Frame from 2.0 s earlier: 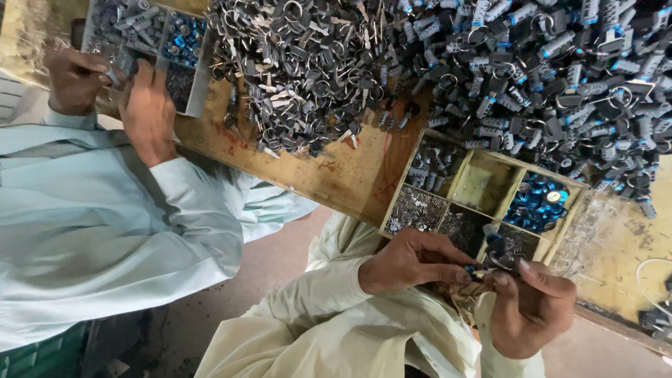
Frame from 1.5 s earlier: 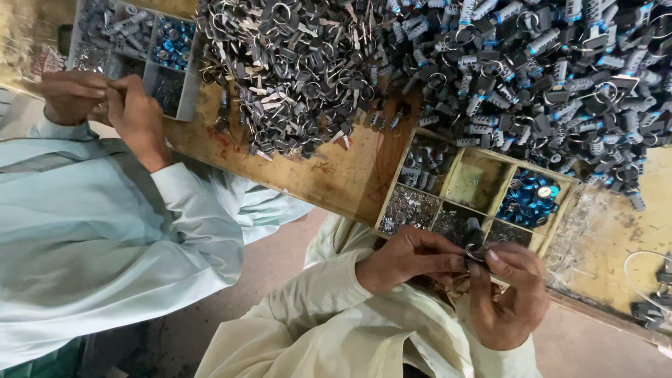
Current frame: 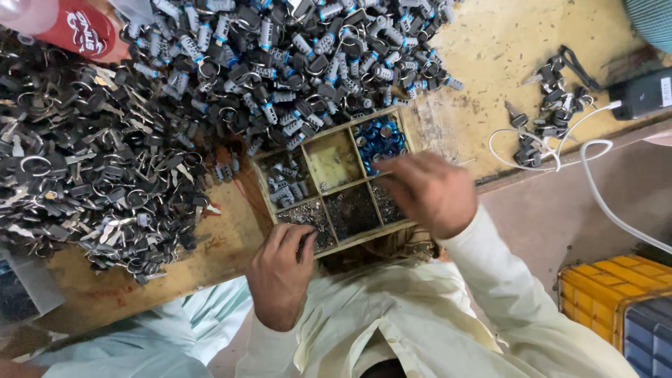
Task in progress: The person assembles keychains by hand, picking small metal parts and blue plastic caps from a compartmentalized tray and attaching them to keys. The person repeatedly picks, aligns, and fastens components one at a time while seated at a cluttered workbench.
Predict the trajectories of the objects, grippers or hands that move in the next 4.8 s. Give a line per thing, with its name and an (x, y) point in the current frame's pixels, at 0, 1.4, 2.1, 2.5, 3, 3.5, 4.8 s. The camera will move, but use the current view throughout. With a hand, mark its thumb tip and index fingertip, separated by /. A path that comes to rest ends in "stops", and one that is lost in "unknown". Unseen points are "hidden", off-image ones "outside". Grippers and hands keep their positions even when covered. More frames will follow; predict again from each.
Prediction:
small metal lock shutter: hidden (354, 233) (352, 243) (338, 238) (353, 237) (361, 231) (277, 259)
left hand: (313, 236)/(309, 228) (344, 239)/(349, 227) (342, 248)/(344, 239) (334, 246)/(332, 238) (350, 246)/(349, 238) (352, 235)/(363, 228) (288, 262)/(289, 252)
right hand: (389, 177)/(387, 162) (368, 227)/(367, 229) (362, 237)/(372, 226) (385, 212)/(386, 203) (393, 205)/(396, 202) (371, 239)/(377, 232) (297, 265)/(283, 256)

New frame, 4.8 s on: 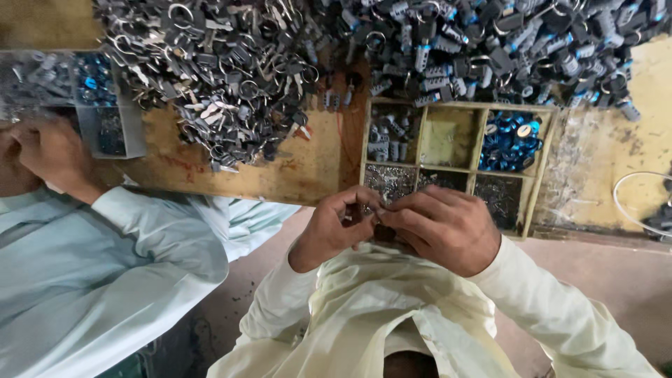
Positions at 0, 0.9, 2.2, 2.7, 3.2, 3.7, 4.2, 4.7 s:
small metal lock shutter: (371, 212) (443, 218) hidden hidden hidden hidden hidden hidden
grey lock cylinder: hidden hidden (432, 222) (429, 228) (426, 228) (449, 226) (452, 231) (467, 256)
blue lock cap: hidden hidden hidden hidden hidden (461, 222) (455, 232) (470, 257)
left hand: (374, 219)/(377, 209) (431, 220)/(434, 215) (428, 234)/(422, 218) (420, 236)/(434, 216) (419, 238)/(426, 218) (439, 232)/(454, 217) (442, 237)/(451, 214) (462, 269)/(467, 248)
right hand: (395, 228)/(388, 214) (465, 222)/(456, 209) (438, 233)/(444, 213) (450, 229)/(452, 217) (487, 171)/(492, 167) (468, 229)/(474, 214) (467, 237)/(463, 225) (487, 251)/(480, 221)

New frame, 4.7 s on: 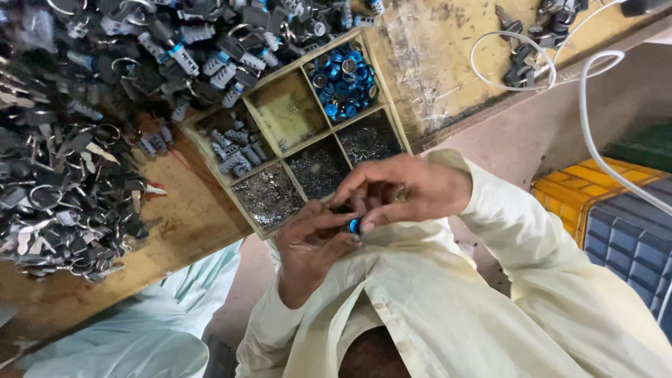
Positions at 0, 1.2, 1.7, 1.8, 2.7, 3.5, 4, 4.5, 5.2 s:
grey lock cylinder: (352, 227) (324, 220) (291, 229) (292, 236) (335, 237) (365, 99) (349, 113) stops
blue lock cap: (355, 226) (326, 213) (305, 216) (305, 222) (341, 229) (351, 163) (358, 115) stops
pair of black keys on a ring: hidden (363, 199) (357, 212) (355, 215) (345, 234) (381, 110) (378, 121) stops
small metal lock shutter: hidden hidden hidden hidden hidden hidden hidden (261, 222) (284, 233)
left hand: (358, 238)/(351, 216) (324, 222)/(324, 203) (310, 229)/(297, 210) (312, 230)/(298, 210) (328, 224)/(336, 217) (264, 217)/(257, 214) (263, 231)/(250, 228) (261, 232)/(258, 222) (272, 246)/(274, 233)
right hand: (364, 211)/(341, 188) (369, 213)/(367, 193) (369, 219)/(331, 199) (367, 219)/(328, 199) (349, 224)/(333, 224) (386, 114)/(372, 105) (295, 205)/(287, 195) (307, 202)/(296, 194) (317, 211)/(300, 202)

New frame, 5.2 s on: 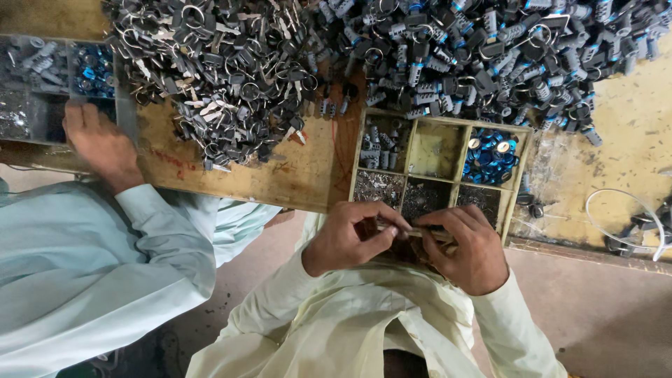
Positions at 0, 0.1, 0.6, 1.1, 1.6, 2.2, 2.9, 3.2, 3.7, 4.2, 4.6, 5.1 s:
small metal lock shutter: (403, 230) (402, 241) (436, 227) (438, 234) (433, 237) (442, 237) (453, 237) (449, 234) (447, 233) (432, 233) (396, 226) (360, 202)
left hand: (387, 232)/(396, 224) (394, 238)/(404, 232) (425, 228)/(432, 220) (429, 232)/(436, 224) (428, 242)/(430, 233) (432, 241)/(435, 237) (440, 236)/(452, 236) (437, 235)/(446, 238) (434, 233)/(446, 234) (427, 239)/(426, 233) (387, 234)/(391, 224) (355, 205)/(354, 199)
right hand: (428, 235)/(425, 219) (428, 235)/(428, 219) (444, 233)/(447, 228) (448, 239)/(446, 235) (460, 228)/(472, 224) (477, 231)/(486, 231) (464, 249)/(480, 245) (455, 240)/(466, 237) (452, 236)/(465, 236) (440, 236)/(445, 236) (407, 236)/(406, 223) (390, 170)/(392, 151)

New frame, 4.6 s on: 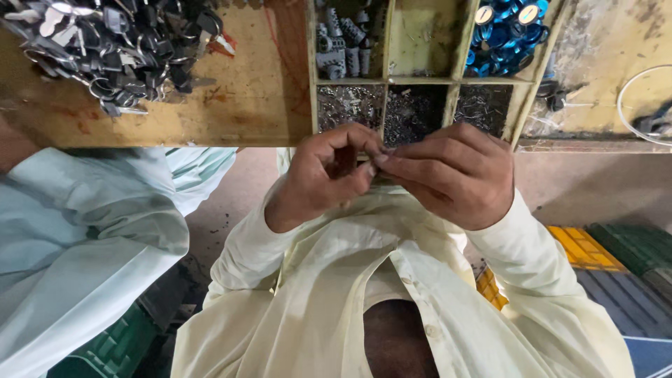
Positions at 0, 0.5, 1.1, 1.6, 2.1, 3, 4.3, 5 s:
grey lock cylinder: (550, 68) (550, 68) (550, 68) (550, 68) (550, 68) (550, 68) (550, 68) (442, 124)
pair of black keys on a ring: (553, 94) (553, 94) (553, 94) (553, 94) (553, 94) (553, 94) (567, 95) (444, 156)
small metal lock shutter: (377, 160) (324, 137) (403, 163) hidden hidden hidden hidden hidden
grey lock cylinder: hidden hidden (413, 166) (420, 158) (407, 160) (432, 161) (454, 178) (430, 180)
blue lock cap: hidden hidden hidden hidden hidden (442, 162) (458, 178) (425, 172)
left hand: (367, 171)/(371, 157) (317, 143)/(315, 134) (398, 173)/(387, 161) (412, 170)/(412, 150) (403, 173)/(409, 151) (421, 178)/(430, 145) (445, 187)/(459, 169) (417, 179)/(434, 163)
right hand: (394, 169)/(390, 157) (356, 81)/(353, 50) (423, 165)/(424, 149) (428, 164)/(443, 147) (493, 89)/(500, 91) (454, 172)/(457, 158) (598, 101)/(613, 91) (451, 180)/(479, 161)

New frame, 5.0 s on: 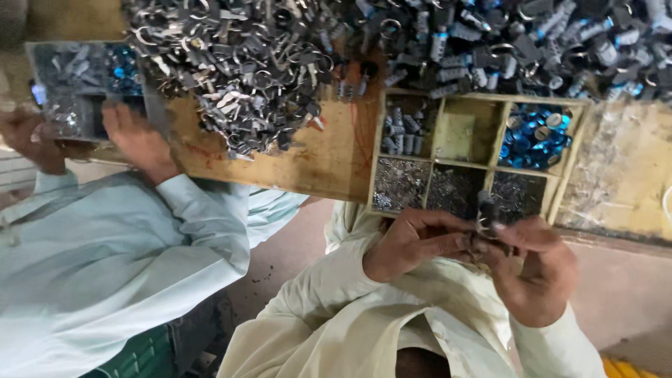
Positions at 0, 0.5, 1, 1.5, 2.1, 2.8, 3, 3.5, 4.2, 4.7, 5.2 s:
pair of black keys on a ring: (485, 226) (457, 223) hidden hidden hidden hidden hidden hidden hidden hidden hidden
grey lock cylinder: (469, 242) (437, 226) hidden hidden hidden hidden hidden hidden hidden hidden hidden
blue lock cap: (466, 234) (446, 226) hidden hidden hidden hidden hidden hidden hidden hidden hidden
small metal lock shutter: hidden hidden hidden hidden (377, 240) (472, 226) (470, 228) (453, 228) (450, 233) (479, 220) (478, 213)
left hand: (459, 238)/(475, 229) (439, 240)/(440, 216) (424, 215)/(427, 198) (424, 206)/(422, 195) (416, 236)/(417, 232) (462, 226)/(473, 216) (460, 225)/(470, 217) (440, 240)/(444, 223) (441, 244)/(445, 231) (458, 225)/(480, 219) (459, 216)/(480, 213)
right hand: (487, 243)/(510, 229) (468, 239)/(475, 220) outside (473, 212)/(479, 200) (471, 228)/(476, 215) (480, 241)/(482, 232) (477, 242)/(478, 231) (494, 231)/(500, 214) (503, 218)/(511, 211) (486, 238)/(489, 221) (485, 228)/(495, 225)

